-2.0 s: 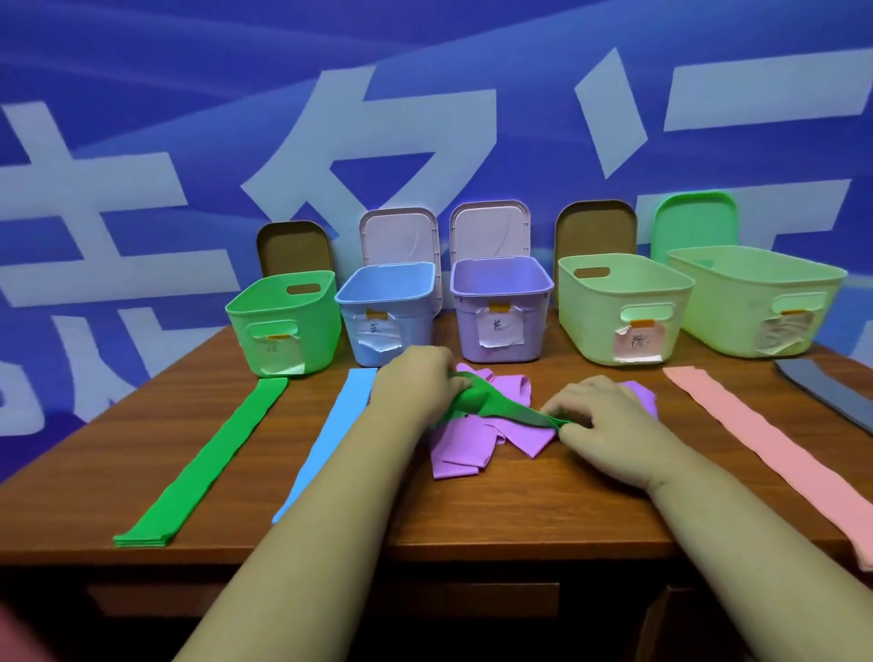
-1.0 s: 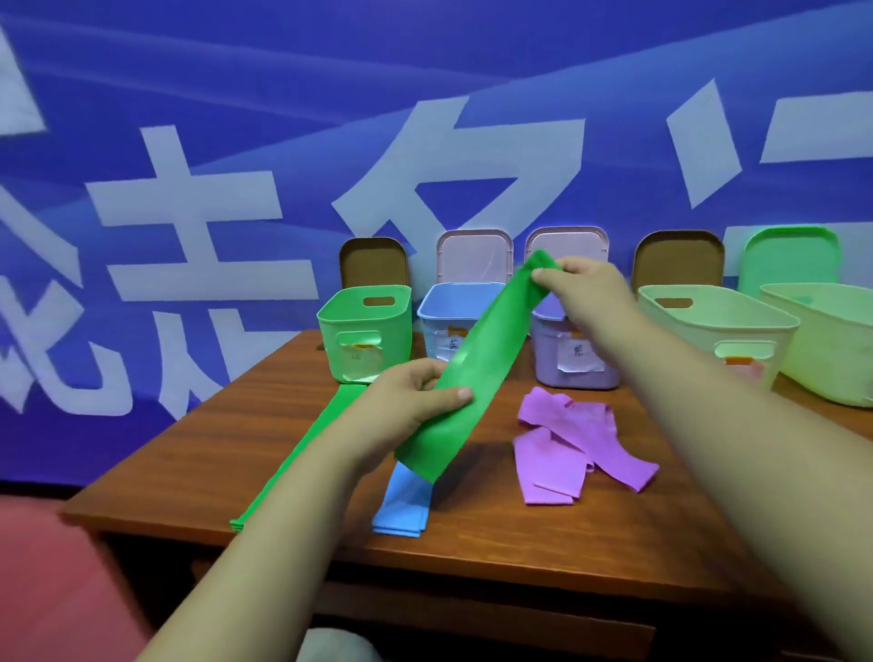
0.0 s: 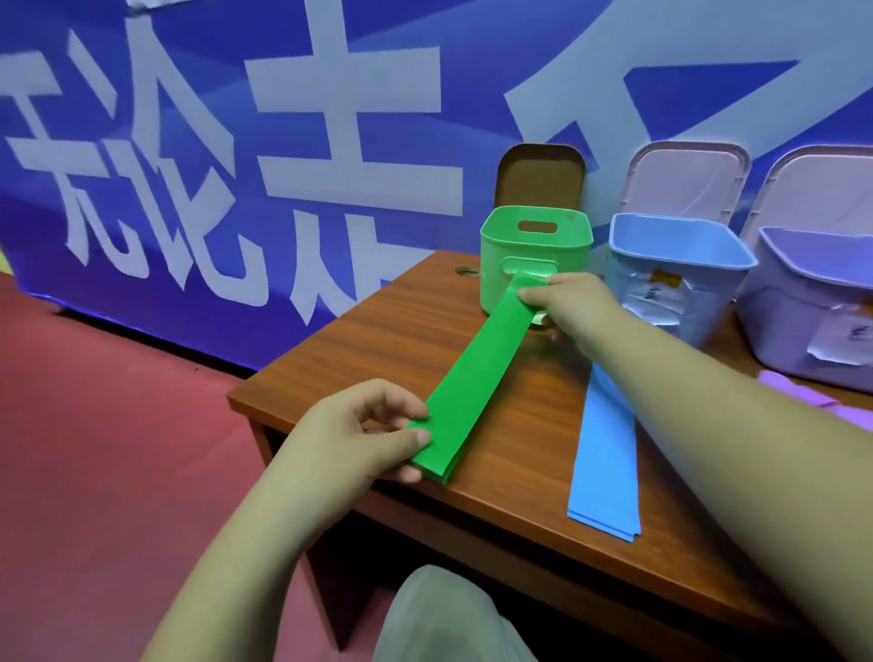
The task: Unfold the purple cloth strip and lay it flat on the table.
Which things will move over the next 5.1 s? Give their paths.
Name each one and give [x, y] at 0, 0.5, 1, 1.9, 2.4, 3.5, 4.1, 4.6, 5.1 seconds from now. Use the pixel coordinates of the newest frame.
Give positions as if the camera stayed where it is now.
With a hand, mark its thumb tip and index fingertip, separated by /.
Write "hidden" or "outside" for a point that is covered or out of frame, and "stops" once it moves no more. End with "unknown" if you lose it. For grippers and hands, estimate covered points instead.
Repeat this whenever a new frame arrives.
green cloth strip: [484, 364] [472, 387] [471, 393] [471, 392] [470, 390] [478, 391] stops
purple cloth strip: [832, 405] [832, 405] [832, 405] [832, 405] [832, 405] [832, 405] [832, 405] [848, 452] [718, 397]
purple cloth strip: [826, 494] [826, 494] [826, 494] [826, 494] [826, 494] [826, 494] [826, 494] [725, 437] [671, 416]
left hand: [421, 434]/[424, 419] [417, 448]/[415, 436] [428, 484]/[427, 433] [436, 475]/[431, 428] [432, 480]/[428, 445] [446, 422]/[439, 416] outside outside [785, 382]/[767, 363]
right hand: [517, 295]/[526, 297] [502, 324]/[510, 323] [528, 331]/[534, 331] [518, 334]/[544, 335] [530, 314]/[534, 321] [538, 329]/[542, 341] outside outside outside

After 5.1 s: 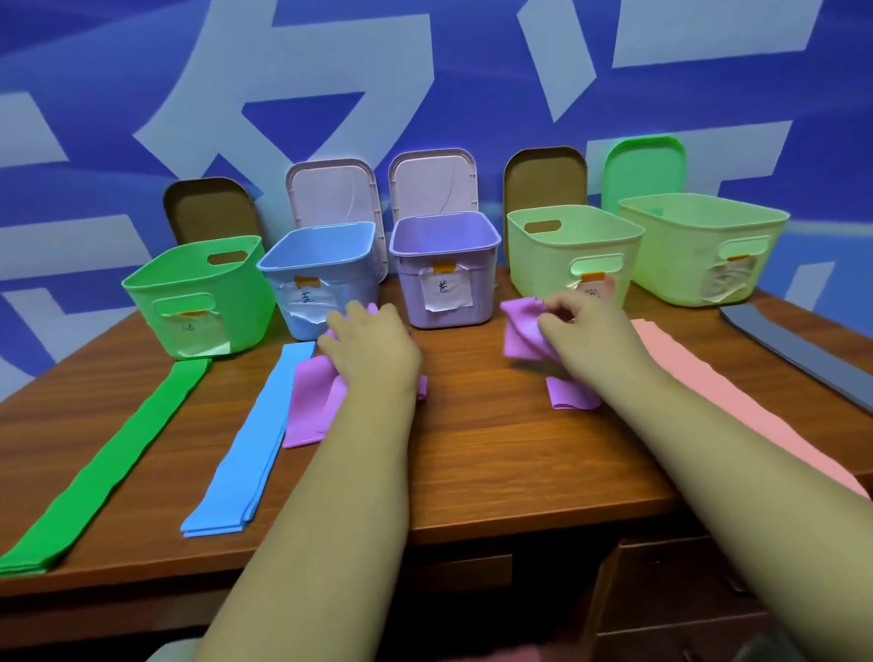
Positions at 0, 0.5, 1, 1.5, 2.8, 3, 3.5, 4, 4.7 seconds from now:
purple cloth strip: [532, 341] [519, 366] [499, 350] [510, 348] [513, 264] [513, 245] [506, 270] [491, 364] [491, 400]
purple cloth strip: [348, 369] [368, 361] stops
left hand: [393, 339]/[387, 328] [513, 301]/[512, 323] [505, 320]/[501, 295] [510, 305]/[514, 293] [489, 175]/[494, 150] [494, 135]/[500, 114] [474, 135]/[477, 125] [458, 268]/[455, 266] [453, 313]/[450, 323]
right hand: [549, 320]/[536, 321] [513, 342]/[504, 328] [532, 319]/[524, 333] [545, 310]/[536, 310] [500, 351]/[509, 317] [509, 352]/[496, 329] [504, 353]/[499, 348] [540, 402]/[513, 405] [536, 416]/[513, 403]

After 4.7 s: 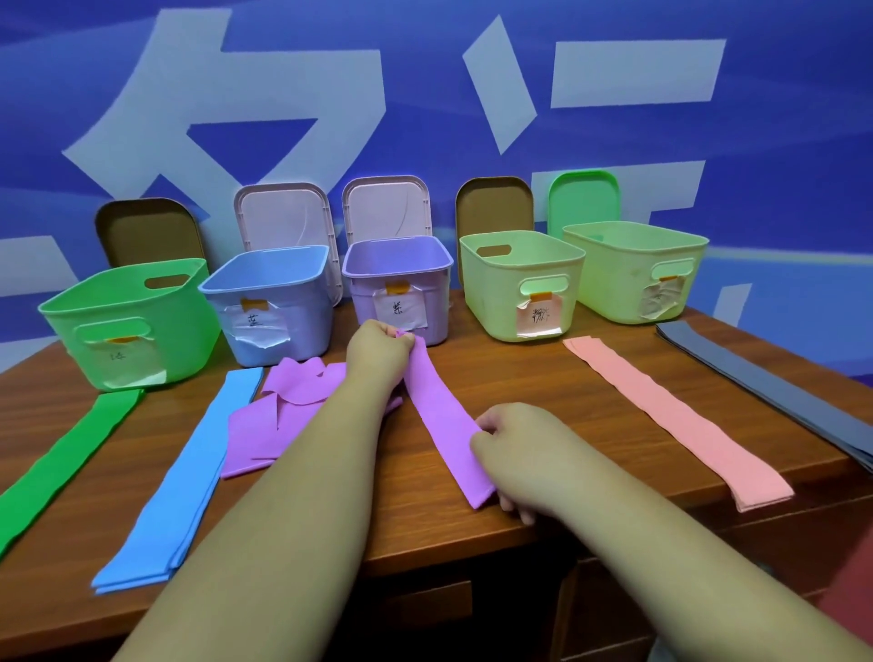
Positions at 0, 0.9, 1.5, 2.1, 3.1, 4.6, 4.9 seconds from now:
purple cloth strip: [445, 419] [432, 424] [450, 438] stops
purple cloth strip: [308, 384] [308, 384] [290, 381] [338, 410] [432, 215] [448, 410] [447, 421]
left hand: [407, 334]/[404, 344] [394, 346]/[403, 329] [356, 370]/[348, 355] [381, 372]/[358, 388] [376, 72]/[401, 62] [408, 340]/[415, 336] [408, 342]/[414, 340]
right hand: [489, 432]/[467, 421] [442, 461]/[481, 442] [467, 371]/[463, 385] [467, 374]/[458, 387] [441, 339]/[431, 343] [479, 418]/[478, 434] [477, 424]/[475, 440]

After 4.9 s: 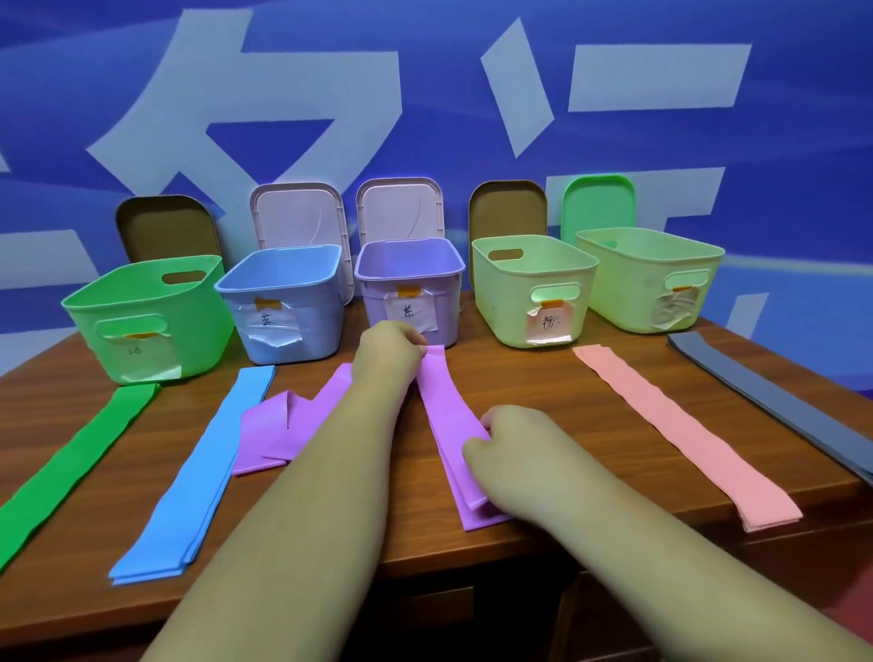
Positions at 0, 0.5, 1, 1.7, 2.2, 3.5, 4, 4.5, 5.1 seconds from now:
purple cloth strip: [454, 427] [452, 430] [448, 432] [455, 439] [464, 443] stops
purple cloth strip: [286, 423] [286, 423] [286, 423] [286, 423] [340, 409] [380, 365] [512, 325] [495, 284] [535, 350]
left hand: [418, 345]/[424, 343] [414, 354]/[423, 349] [410, 358]/[417, 354] [405, 350]/[415, 356] [350, 367]/[349, 365] [345, 314]/[362, 321] [439, 304]/[448, 303] [352, 269]/[363, 250] [390, 253]/[411, 240]
right hand: [484, 433]/[482, 448] [483, 444]/[485, 461] [479, 448]/[481, 458] [477, 401]/[469, 398] [479, 400]/[464, 406] [470, 385]/[464, 384] [460, 338]/[461, 360] [499, 326]/[505, 354] [532, 393]/[524, 410]

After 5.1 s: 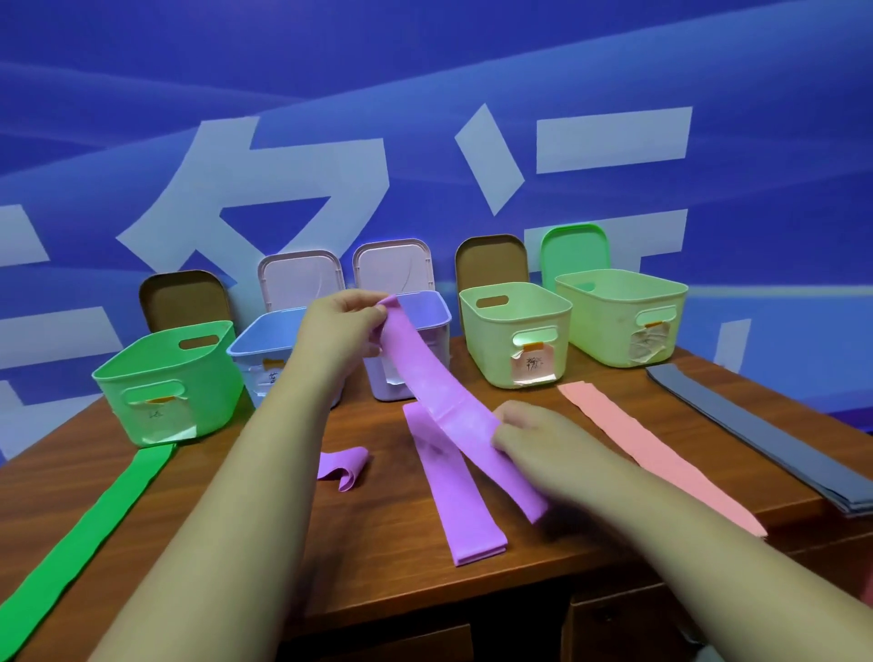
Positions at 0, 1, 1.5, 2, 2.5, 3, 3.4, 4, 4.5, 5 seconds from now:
purple cloth strip: [453, 405] [450, 444] [446, 464] [443, 472] [443, 471] [440, 466] [439, 465] [423, 466] [437, 511] [437, 511]
purple cloth strip: [338, 464] [338, 464] [338, 464] [338, 464] [338, 464] [338, 464] [338, 464] [338, 464] [204, 496] [222, 479]
left hand: [377, 315]/[395, 303] [410, 366]/[418, 360] [406, 392]/[416, 388] [400, 399]/[412, 398] [405, 403]/[412, 397] [401, 402]/[410, 400] [402, 404]/[408, 400] [398, 382]/[402, 382] [300, 471]/[291, 455] [284, 463]/[286, 459]
right hand: [506, 433]/[501, 448] [485, 454]/[475, 466] [472, 480]/[476, 489] [469, 486]/[477, 496] [469, 483]/[474, 474] [434, 501]/[474, 468] [437, 499]/[478, 469] [423, 496]/[470, 459] [340, 456]/[370, 441] [340, 454]/[358, 460]

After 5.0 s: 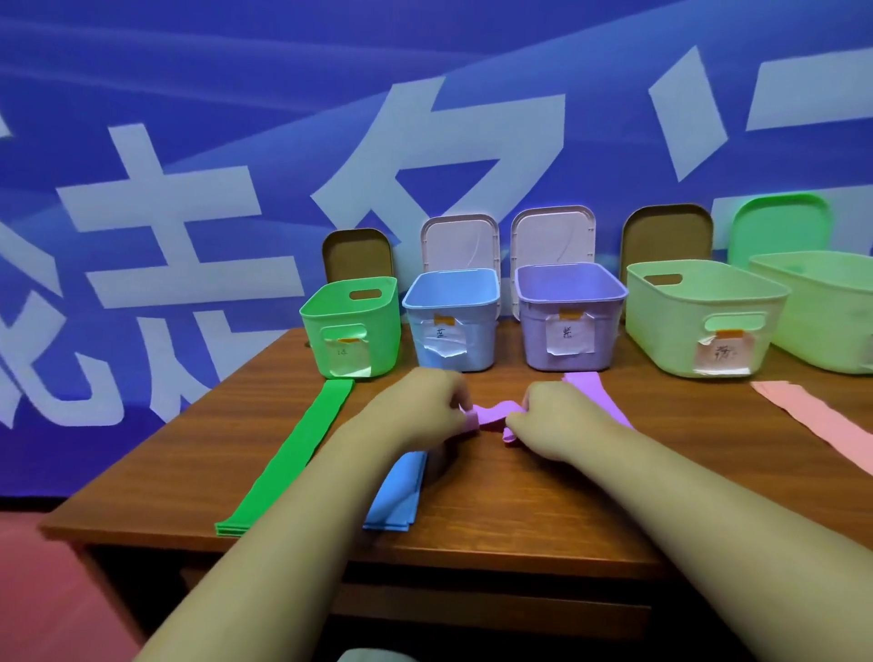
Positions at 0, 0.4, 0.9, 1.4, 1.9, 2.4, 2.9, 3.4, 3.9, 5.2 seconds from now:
purple cloth strip: [491, 414] [490, 374] [546, 338] [557, 334] [600, 378] [622, 428] [617, 446] stops
left hand: [467, 412]/[466, 410] [454, 277]/[485, 272] [519, 210]/[533, 204] [511, 187]/[522, 180] [549, 263]/[563, 261] [570, 343]/[581, 345] [568, 363]/[581, 362] [569, 364]/[575, 365] [580, 362]/[579, 365] [583, 367]/[577, 369]
right hand: [515, 414]/[528, 423] [550, 400]/[536, 403] [521, 377]/[532, 371] [579, 358]/[575, 398] [660, 398]/[654, 427] [686, 440]/[682, 469] [673, 454]/[685, 477] [654, 451]/[688, 479] [609, 480]/[666, 453] [626, 498]/[662, 469]

